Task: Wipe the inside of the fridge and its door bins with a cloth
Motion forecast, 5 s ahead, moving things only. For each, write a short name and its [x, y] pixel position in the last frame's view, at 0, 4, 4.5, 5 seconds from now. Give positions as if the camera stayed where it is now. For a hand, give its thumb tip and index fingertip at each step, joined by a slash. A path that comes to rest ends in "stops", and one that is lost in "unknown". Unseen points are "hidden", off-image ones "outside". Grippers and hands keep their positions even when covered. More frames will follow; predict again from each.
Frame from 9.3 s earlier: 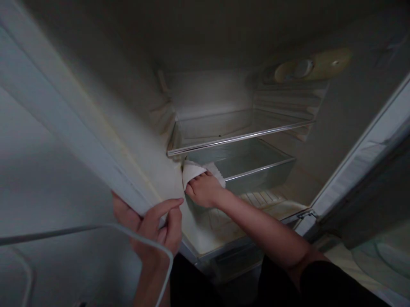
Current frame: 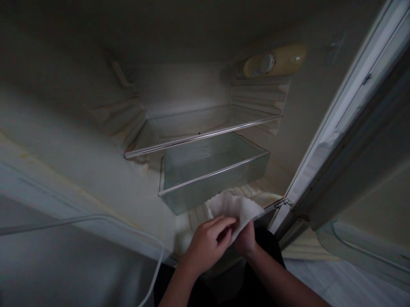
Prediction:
white cloth: [234, 209] [209, 214] [215, 198] [193, 203]
translucent green crisper drawer: [210, 173] [206, 217] [205, 213] [207, 211]
left hand: [228, 229]/[237, 219] [214, 251]/[213, 237] [215, 248]/[213, 238] [217, 246]/[212, 241]
right hand: [239, 210]/[225, 217] [222, 216]/[213, 205] [219, 201]/[211, 192] [188, 213]/[179, 198]

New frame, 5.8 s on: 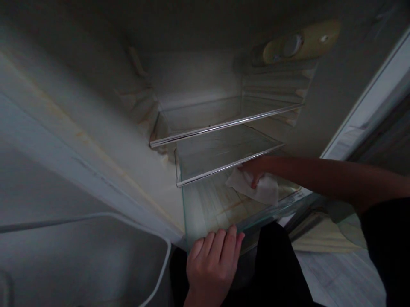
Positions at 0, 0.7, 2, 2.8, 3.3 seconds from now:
white cloth: [256, 185] [222, 211] [217, 212] [273, 187] [230, 205]
left hand: [237, 234]/[234, 230] [244, 240]/[240, 233] stops
right hand: [255, 189]/[237, 166] [225, 225]/[200, 199] [213, 229]/[197, 220] [299, 197]/[256, 188] [253, 220]/[218, 223]

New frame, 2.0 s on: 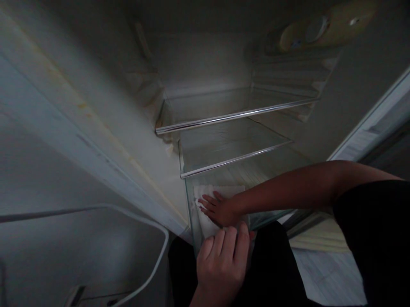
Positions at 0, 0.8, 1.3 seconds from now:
white cloth: [218, 206] [276, 186] [232, 200]
right hand: [213, 222]/[198, 212] [302, 197]/[259, 185] [254, 216]/[219, 217]

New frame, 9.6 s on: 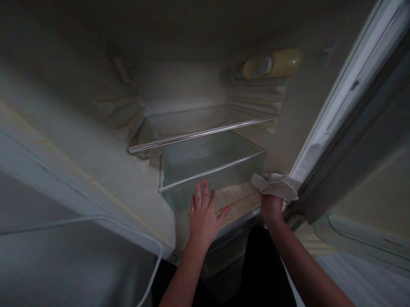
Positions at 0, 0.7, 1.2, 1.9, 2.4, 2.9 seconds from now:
white cloth: hidden [261, 160] [234, 172] [186, 196] [248, 168] [244, 187]
left hand: [226, 205]/[215, 189] [184, 230]/[183, 224] [185, 231]/[184, 225] [182, 231]/[184, 225] stops

